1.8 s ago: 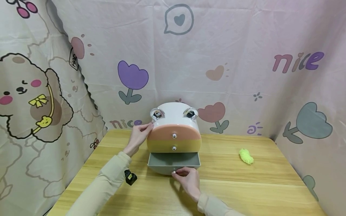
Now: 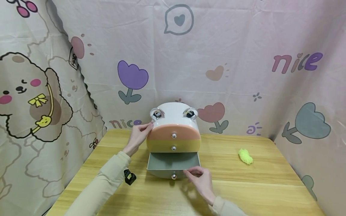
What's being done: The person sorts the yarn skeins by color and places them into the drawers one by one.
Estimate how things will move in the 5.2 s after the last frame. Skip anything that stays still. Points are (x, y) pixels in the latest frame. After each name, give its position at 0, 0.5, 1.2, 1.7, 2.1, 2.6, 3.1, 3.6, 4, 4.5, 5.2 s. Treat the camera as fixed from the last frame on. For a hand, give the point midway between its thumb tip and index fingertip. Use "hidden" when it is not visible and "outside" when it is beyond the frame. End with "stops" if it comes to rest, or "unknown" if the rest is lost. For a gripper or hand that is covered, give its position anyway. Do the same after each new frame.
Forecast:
neon yellow-green yarn skein: (245, 157) (245, 157) (245, 157) (245, 157) (245, 157) (245, 157) (245, 157) (245, 157) (245, 156) (245, 156) (243, 150)
right hand: (181, 174) (196, 164) (215, 153) (228, 149) (240, 149) (248, 153) (247, 157) (246, 158) (245, 158) (247, 158) (245, 152)

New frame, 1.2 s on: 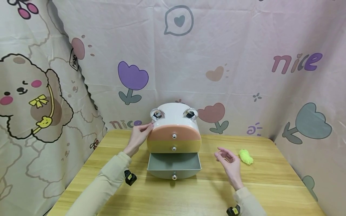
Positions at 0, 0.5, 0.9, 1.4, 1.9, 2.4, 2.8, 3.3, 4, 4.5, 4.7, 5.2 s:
neon yellow-green yarn skein: (246, 157) (246, 157) (246, 157) (246, 157) (246, 157) (246, 157) (246, 156) (246, 156) (243, 150) (236, 144) (232, 142) (222, 139)
right hand: (215, 153) (228, 149) (240, 149) (249, 153) (248, 158) (247, 158) (246, 158) (248, 158) (245, 152) (238, 146) (234, 144) (224, 141)

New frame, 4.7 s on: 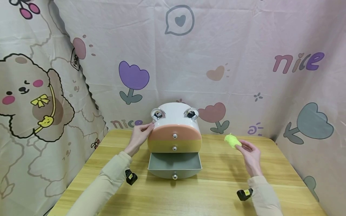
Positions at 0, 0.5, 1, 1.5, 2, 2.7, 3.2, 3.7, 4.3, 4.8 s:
neon yellow-green yarn skein: (233, 142) (222, 139) (208, 145) (199, 149) (191, 151) (169, 162) stops
right hand: (235, 144) (225, 141) (211, 147) (202, 151) (194, 153) (195, 153) (193, 156) (190, 160) (184, 169) (178, 178)

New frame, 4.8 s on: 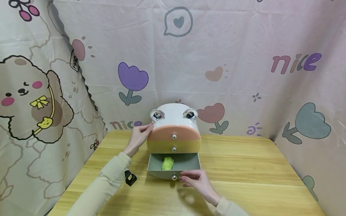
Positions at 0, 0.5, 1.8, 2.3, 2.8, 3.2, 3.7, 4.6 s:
gray-green drawer with silver knob: (174, 169) (174, 169) (174, 169) (174, 166) (174, 161) (173, 159) stops
right hand: (178, 178) (175, 179) (170, 179) (171, 174) (171, 167) (171, 164) stops

